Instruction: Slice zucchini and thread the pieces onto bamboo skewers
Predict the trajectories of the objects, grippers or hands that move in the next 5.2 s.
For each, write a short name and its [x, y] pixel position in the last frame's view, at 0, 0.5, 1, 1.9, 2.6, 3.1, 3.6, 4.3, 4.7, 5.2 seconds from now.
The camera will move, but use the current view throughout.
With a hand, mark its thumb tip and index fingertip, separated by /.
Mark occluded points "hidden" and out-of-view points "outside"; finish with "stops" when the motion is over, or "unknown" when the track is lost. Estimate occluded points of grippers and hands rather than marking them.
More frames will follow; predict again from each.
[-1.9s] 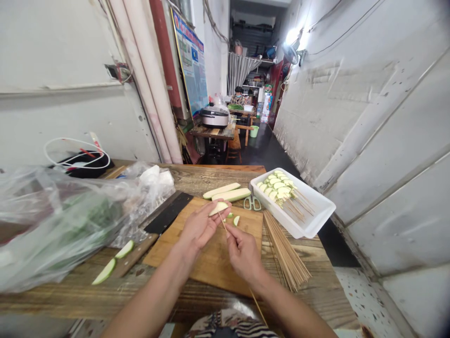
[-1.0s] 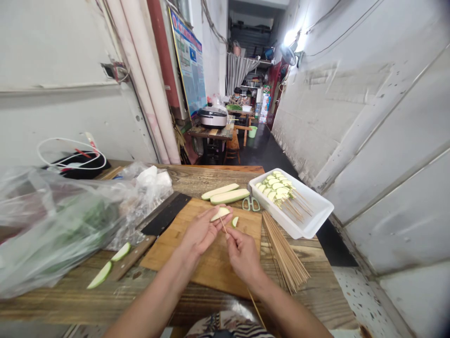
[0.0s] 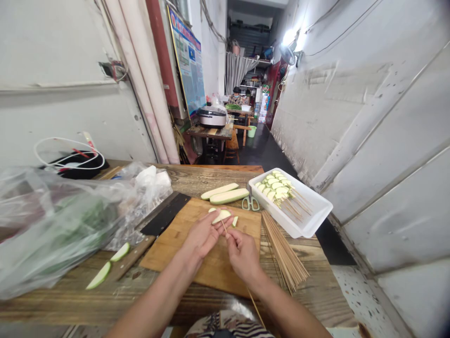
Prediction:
bamboo skewer: [243, 273] [244, 274] [244, 275] [251, 276] [263, 270] [261, 272] [261, 276] [249, 286] stops
half-moon zucchini slice: [221, 216] [223, 217] [226, 222] [237, 232] [254, 246] [252, 253] [256, 261] [243, 273] stops
half-moon zucchini slice: hidden hidden hidden [221, 215] [221, 215] [224, 222] [226, 230] [220, 232] stops
left hand: [221, 212]/[225, 210] [223, 214]/[226, 212] [225, 215]/[230, 213] [238, 229]/[241, 227] [225, 219]/[221, 216] [226, 229]/[229, 225] [224, 234]/[225, 231] [216, 233]/[217, 230] stops
right hand: [228, 235]/[220, 245] [228, 236]/[227, 248] [229, 232]/[223, 242] [241, 249]/[234, 257] [255, 253]/[249, 258] [255, 261]/[248, 267] [258, 271]/[251, 279] [248, 282]/[245, 297] stops

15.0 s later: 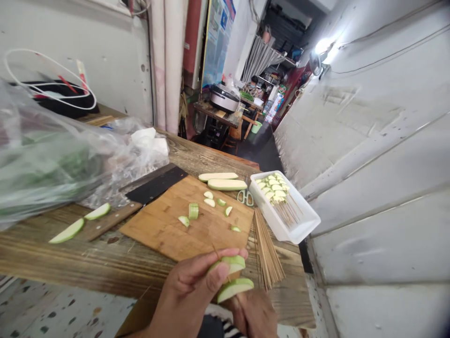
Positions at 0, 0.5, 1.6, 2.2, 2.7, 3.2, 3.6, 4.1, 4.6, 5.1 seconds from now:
bamboo skewer: [235, 292] [227, 269] [235, 271] [236, 272] stops
half-moon zucchini slice: [236, 288] [225, 258] [233, 259] [234, 260] [231, 260] [229, 265] stops
half-moon zucchini slice: [231, 265] [225, 244] [230, 249] [230, 249] [224, 248] [222, 253] stops
half-moon zucchini slice: [191, 211] [191, 211] [191, 211] [195, 213] [207, 211] [207, 215] [207, 214] [209, 216] [213, 218] [217, 221]
left hand: [226, 265]/[234, 253] [223, 240]/[232, 232] [196, 216]/[200, 206] [200, 218]/[206, 204] [202, 206]/[216, 201] [204, 212]/[216, 206] [206, 210]/[216, 204] [208, 210]/[217, 205] [211, 209]/[221, 209] [216, 212]/[225, 212]
right hand: [234, 293]/[225, 295] [232, 279]/[222, 283] [238, 279]/[229, 283] [239, 279]/[229, 289] [240, 280]/[231, 295] [238, 286]/[231, 303] [238, 286]/[229, 297] [237, 286]/[231, 301] [239, 286]/[234, 304] [238, 286]/[231, 301]

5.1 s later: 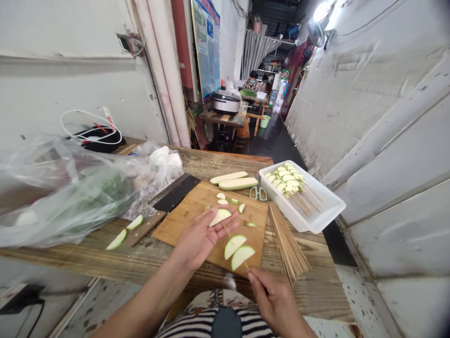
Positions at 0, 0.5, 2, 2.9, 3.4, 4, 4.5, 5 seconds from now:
bamboo skewer: [247, 267] [247, 269] [252, 254] [250, 259] [245, 260] [244, 264] stops
half-moon zucchini slice: [242, 256] [242, 258] [248, 244] [247, 248] [240, 249] [238, 253] stops
half-moon zucchini slice: [234, 246] [235, 246] [242, 234] [242, 239] [232, 239] [230, 244] stops
half-moon zucchini slice: [220, 217] [223, 219] [239, 223] [238, 230] [226, 228] [224, 233] stops
left hand: [220, 209]/[228, 208] [222, 211]/[232, 210] [205, 210]/[203, 201] [212, 218]/[215, 205] [205, 203]/[220, 197] [209, 208]/[221, 202] stops
right hand: [251, 277]/[246, 290] [250, 279]/[244, 291] [256, 261]/[250, 269] [252, 263]/[249, 278] [250, 268]/[247, 285] [247, 273]/[245, 288] stops

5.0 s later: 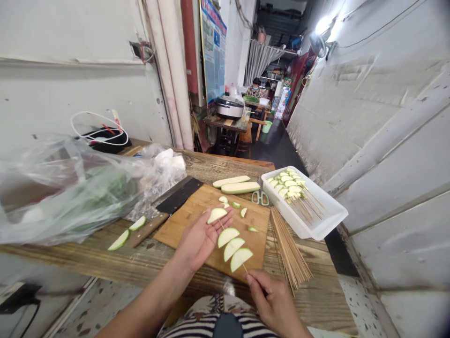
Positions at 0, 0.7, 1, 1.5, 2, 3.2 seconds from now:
half-moon zucchini slice: [217, 215] [221, 217] [223, 218] [222, 218] [223, 220] [225, 223]
left hand: [215, 210]/[226, 206] [220, 213]/[228, 209] [221, 214]/[228, 209] [220, 214]/[228, 209] [221, 216]/[226, 210] [224, 217]/[231, 216]
right hand: [249, 278]/[245, 291] [250, 278]/[247, 295] [250, 278]/[246, 294] [249, 280]/[244, 294] [249, 281]/[243, 294] [250, 288]/[241, 297]

